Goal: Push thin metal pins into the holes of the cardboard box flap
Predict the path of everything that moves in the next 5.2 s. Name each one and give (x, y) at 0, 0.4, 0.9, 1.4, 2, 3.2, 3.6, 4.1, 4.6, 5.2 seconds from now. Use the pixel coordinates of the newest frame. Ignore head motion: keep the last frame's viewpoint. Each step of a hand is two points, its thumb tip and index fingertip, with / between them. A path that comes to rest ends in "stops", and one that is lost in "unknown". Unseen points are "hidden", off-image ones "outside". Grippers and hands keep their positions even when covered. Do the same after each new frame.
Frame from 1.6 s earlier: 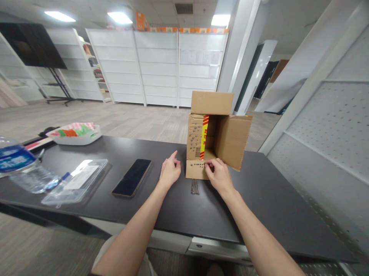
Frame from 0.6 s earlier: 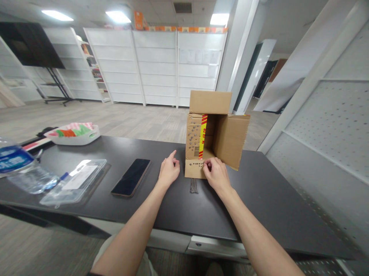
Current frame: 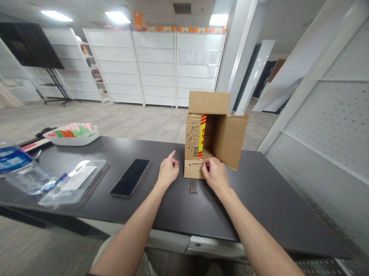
thin metal pin: (202, 164) (202, 164) (202, 164) (202, 164) (202, 164) (203, 164) (205, 162) (206, 164) (203, 177) (196, 187)
right hand: (206, 164)/(204, 166) (206, 164)/(204, 166) (205, 165)/(205, 166) (205, 165)/(204, 166) (206, 164)/(205, 165) (205, 165)/(203, 164) (206, 163)/(205, 162) (206, 165)/(206, 166) (205, 181)/(205, 183) (201, 195)/(198, 198)

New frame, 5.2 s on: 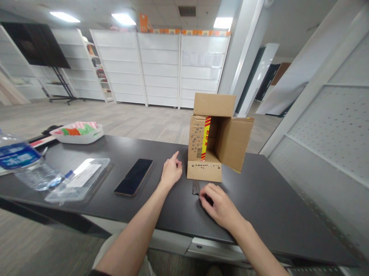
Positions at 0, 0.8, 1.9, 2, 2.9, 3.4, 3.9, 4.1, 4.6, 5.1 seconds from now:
right hand: (203, 196)/(201, 199) (203, 197)/(199, 199) (204, 196)/(201, 198) (204, 196)/(201, 198) (204, 195)/(201, 197) (210, 180)/(209, 181) (209, 165)/(208, 166) stops

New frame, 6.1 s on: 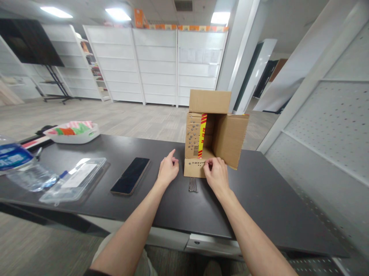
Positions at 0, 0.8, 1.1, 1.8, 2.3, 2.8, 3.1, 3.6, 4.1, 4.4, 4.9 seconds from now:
thin metal pin: (205, 163) (205, 163) (204, 163) (205, 161) (206, 159) (202, 158) (201, 159) (203, 161) (202, 167) (200, 185) (198, 187)
right hand: (207, 163)/(207, 165) (208, 163)/(207, 164) (207, 163)/(207, 164) (208, 161)/(205, 161) (208, 161)/(204, 160) (206, 161)/(201, 158) (204, 162)/(201, 161) (206, 163)/(204, 163) (205, 169)/(203, 173) (206, 188)/(201, 191) (203, 195)/(198, 198)

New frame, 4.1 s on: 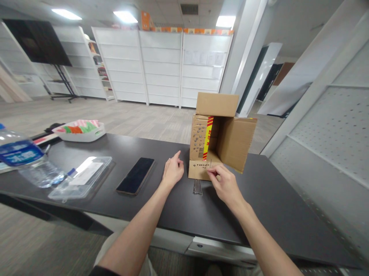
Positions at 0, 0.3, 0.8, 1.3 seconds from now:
thin metal pin: (208, 169) (205, 187) stops
right hand: (210, 172)/(208, 175) (211, 191)/(206, 193) (208, 198)/(203, 201) (207, 197)/(201, 199)

